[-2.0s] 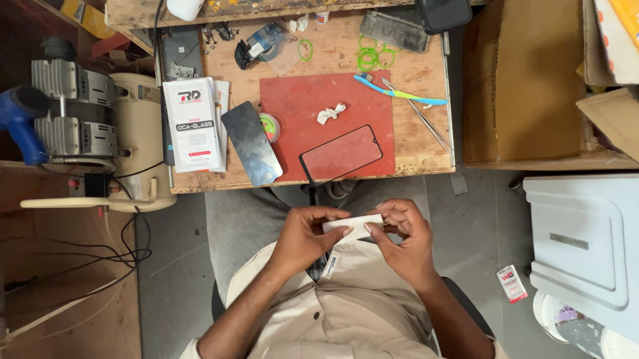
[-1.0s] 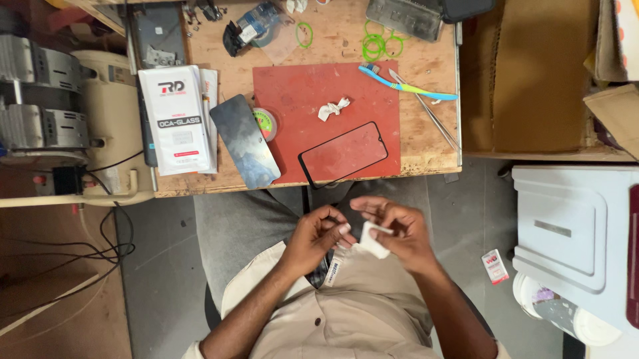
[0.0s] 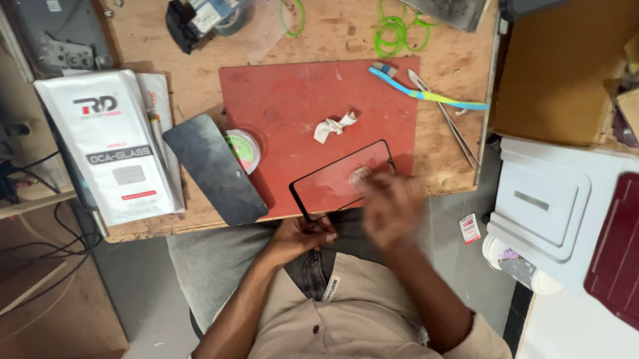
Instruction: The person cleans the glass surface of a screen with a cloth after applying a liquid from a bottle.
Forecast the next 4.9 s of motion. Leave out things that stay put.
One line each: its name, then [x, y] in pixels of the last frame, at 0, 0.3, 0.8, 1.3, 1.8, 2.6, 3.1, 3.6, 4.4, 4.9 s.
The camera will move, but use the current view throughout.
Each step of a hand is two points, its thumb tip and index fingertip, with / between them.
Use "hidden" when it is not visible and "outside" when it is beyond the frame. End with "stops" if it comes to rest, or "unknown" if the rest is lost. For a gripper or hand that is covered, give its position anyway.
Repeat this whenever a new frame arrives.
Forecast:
folded white cleaning cloth: [359, 177] [306, 199] [306, 215] [334, 214] [340, 197] [292, 198] [311, 185] [386, 157] [380, 162] [397, 198]
clear screen glass with black border: [342, 181] [347, 178] [345, 180] [346, 184] [342, 181] [351, 185] [352, 190] [380, 205] [376, 217] [397, 270]
left hand: [330, 236]/[328, 224] [332, 239]/[331, 228] [337, 243]/[337, 228] [328, 240]/[339, 222] [320, 241]/[337, 221] [329, 243]/[330, 230] [327, 244]/[335, 223] [357, 221]/[335, 173] [340, 219]/[327, 184] [367, 285]/[346, 241]
right hand: [371, 188]/[358, 175] [323, 213]/[315, 196] [323, 218]/[312, 207] [344, 217]/[336, 210] [350, 211]/[335, 202] [308, 206]/[296, 196] [324, 207]/[313, 188] [383, 170]/[383, 159] [381, 168]/[382, 159] [401, 202]/[401, 191]

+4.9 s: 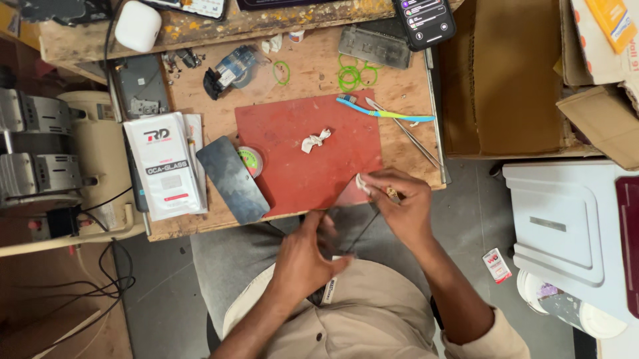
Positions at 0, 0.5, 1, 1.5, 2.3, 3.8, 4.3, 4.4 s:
folded white cleaning cloth: [362, 183] [337, 226] [313, 228] [356, 206] [343, 261] [268, 278] [269, 319] [270, 282]
clear screen glass with black border: [349, 214] [335, 270] [324, 279] [321, 266] [316, 239] [288, 267] [291, 273] [295, 270]
left hand: [349, 264]/[331, 229] [326, 267]/[363, 241] [285, 276]/[350, 235] [320, 263]/[328, 235] [344, 263]/[301, 203] [243, 249]/[303, 217] [245, 244]/[315, 225] [252, 237]/[316, 224]
right hand: [367, 188]/[364, 176] [342, 227]/[339, 218] [325, 233]/[322, 226] [359, 204]/[356, 199] [320, 250]/[310, 242] [299, 292]/[279, 280] [299, 320]/[278, 305] [304, 308]/[286, 287]

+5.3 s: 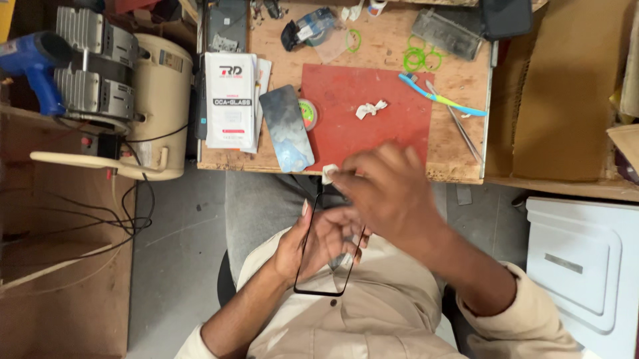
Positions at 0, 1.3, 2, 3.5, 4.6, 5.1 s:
folded white cleaning cloth: [329, 174] [370, 187] [349, 215] [328, 204] [354, 196] [330, 251]
clear screen glass with black border: [332, 239] [312, 234] [314, 212] [336, 250] [341, 260] [336, 267]
left hand: [302, 204]/[365, 212] [286, 216]/[332, 177] [314, 206]/[295, 155] [284, 210]/[362, 210] [292, 213]/[381, 222] [299, 208]/[376, 230]
right hand: [349, 200]/[338, 183] [375, 185]/[373, 174] [358, 212]/[353, 206] [342, 224]/[334, 212] [358, 227]/[350, 215] [356, 256]/[347, 246]

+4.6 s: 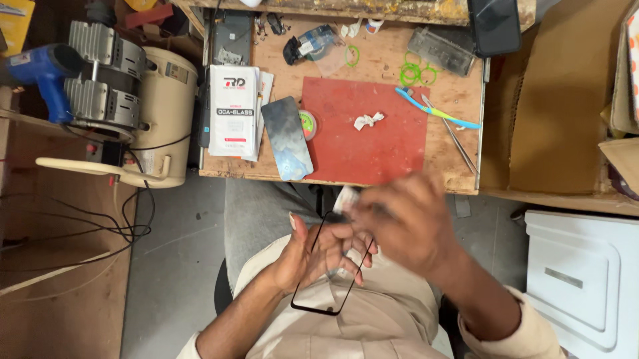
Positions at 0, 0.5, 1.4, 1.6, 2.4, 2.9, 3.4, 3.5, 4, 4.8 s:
folded white cleaning cloth: [345, 199] [323, 253] [370, 218] [343, 253] [350, 254] [379, 201] [362, 218] [356, 228] [385, 215] [350, 214]
clear screen glass with black border: [333, 263] [329, 271] [328, 272] [328, 275] [333, 270] [326, 269] [329, 262] [328, 262] [309, 243] [320, 224]
left hand: [286, 216]/[373, 227] [293, 212]/[369, 235] [309, 244]/[368, 252] [317, 235]/[370, 252] [323, 228]/[373, 244] [314, 214]/[374, 239] [317, 217]/[365, 246] [321, 224]/[363, 245] [279, 216]/[330, 175] [315, 202]/[323, 193]
right hand: [349, 230]/[342, 218] [348, 259]/[339, 248] [382, 217]/[367, 204] [360, 249]/[349, 239] [364, 243]/[357, 238] [388, 206]/[387, 194] [367, 212]/[364, 201] [356, 221]/[351, 210] [378, 209]/[374, 203] [349, 204]/[343, 199]

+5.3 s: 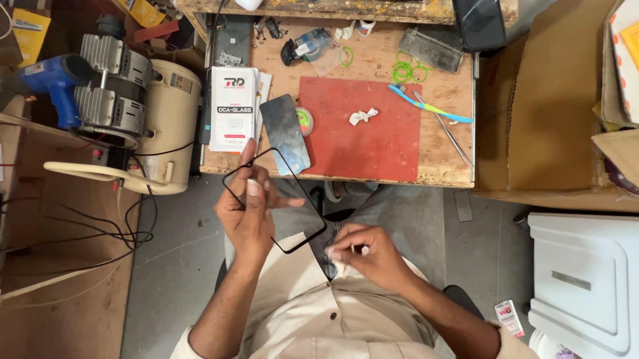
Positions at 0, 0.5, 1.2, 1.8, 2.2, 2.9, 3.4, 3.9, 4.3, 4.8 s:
folded white cleaning cloth: [338, 264] [341, 222] [315, 240] [350, 225] [382, 211] [362, 222] [344, 237] [325, 248] [325, 247] [343, 236]
clear screen glass with black border: [275, 200] [281, 192] [261, 199] [290, 214] [325, 228] [331, 208] [305, 195] [178, 155] [211, 115] [223, 111]
left hand: [254, 182]/[253, 148] [248, 190]/[233, 140] [214, 208]/[218, 147] [199, 234]/[248, 145] [316, 215]/[350, 203] [329, 202]/[333, 168] [298, 195]/[309, 165] [183, 149]/[161, 137] [214, 112]/[186, 95] [219, 161]/[208, 154]
right hand: [333, 252]/[328, 248] [342, 215]/[333, 212] [314, 233]/[310, 233] [344, 215]/[342, 214] [372, 197]/[370, 196] [354, 212]/[352, 207] [333, 239]/[330, 233] [338, 248]/[334, 242] [335, 245]/[333, 238] [347, 235]/[343, 229]

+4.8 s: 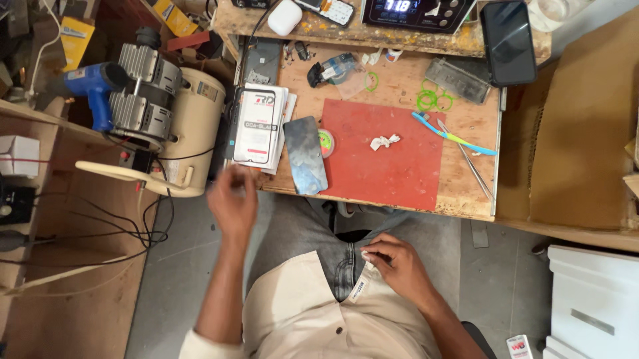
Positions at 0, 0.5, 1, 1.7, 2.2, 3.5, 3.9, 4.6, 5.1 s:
folded white cleaning cloth: [367, 259] [407, 235] [409, 233] [420, 203] [415, 189] outside stops
dark reflective display panel: [305, 156] [305, 156] [309, 127] [305, 84] [305, 84] [305, 84] hidden hidden hidden
left hand: [249, 170]/[239, 163] [291, 217]/[272, 198] [313, 159]/[312, 150] outside outside outside outside outside outside
right hand: [366, 255]/[363, 248] [392, 233]/[388, 225] [384, 233]/[382, 225] [401, 220]/[399, 210] [406, 220]/[407, 210] [410, 169]/[420, 135] [502, 157]/[499, 136] [568, 184]/[551, 164] [561, 201]/[541, 179]

